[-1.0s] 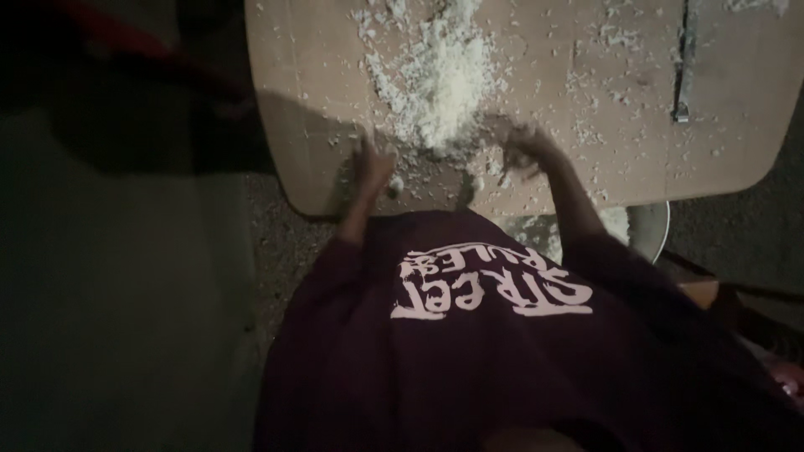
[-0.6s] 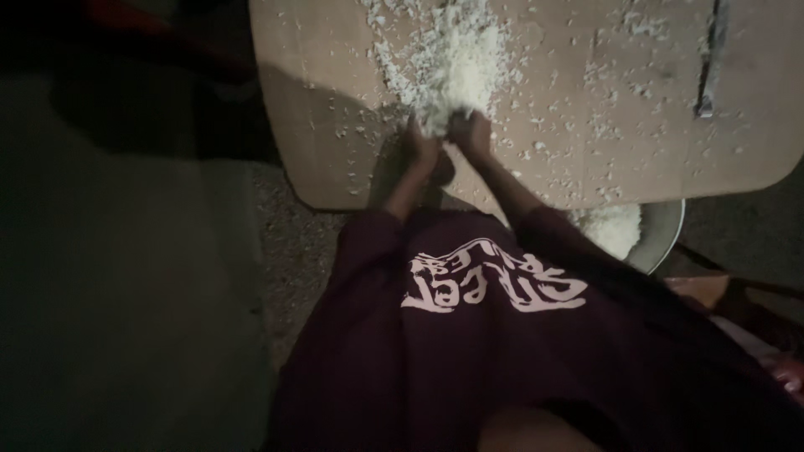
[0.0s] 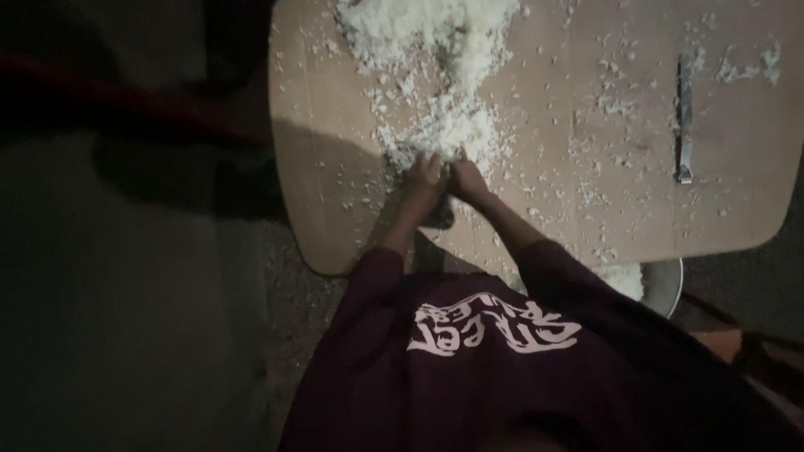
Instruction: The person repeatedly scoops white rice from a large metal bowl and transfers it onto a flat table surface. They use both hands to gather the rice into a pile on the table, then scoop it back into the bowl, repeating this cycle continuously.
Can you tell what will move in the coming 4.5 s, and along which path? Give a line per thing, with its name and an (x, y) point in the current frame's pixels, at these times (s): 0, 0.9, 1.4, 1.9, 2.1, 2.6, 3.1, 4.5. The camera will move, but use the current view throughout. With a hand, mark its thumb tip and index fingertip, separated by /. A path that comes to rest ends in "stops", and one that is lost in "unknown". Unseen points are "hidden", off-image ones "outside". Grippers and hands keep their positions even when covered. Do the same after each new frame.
pile of white rice: (452, 133) (442, 149) (449, 125) (450, 125) (446, 126) (453, 155) (460, 152) (469, 182)
left hand: (445, 172)/(434, 152) (444, 225)/(457, 193) (440, 133)/(448, 133) (446, 134)/(449, 125) (436, 138)/(437, 128) (426, 143)/(408, 111) (383, 147)/(385, 130) (458, 201)/(449, 157)
right hand: (442, 178)/(445, 164) (436, 100)/(437, 69) (482, 108)/(477, 112) (454, 135)/(453, 123) (478, 110)/(478, 111) (450, 127)/(468, 101) (513, 101)/(521, 104) (487, 169)/(488, 140)

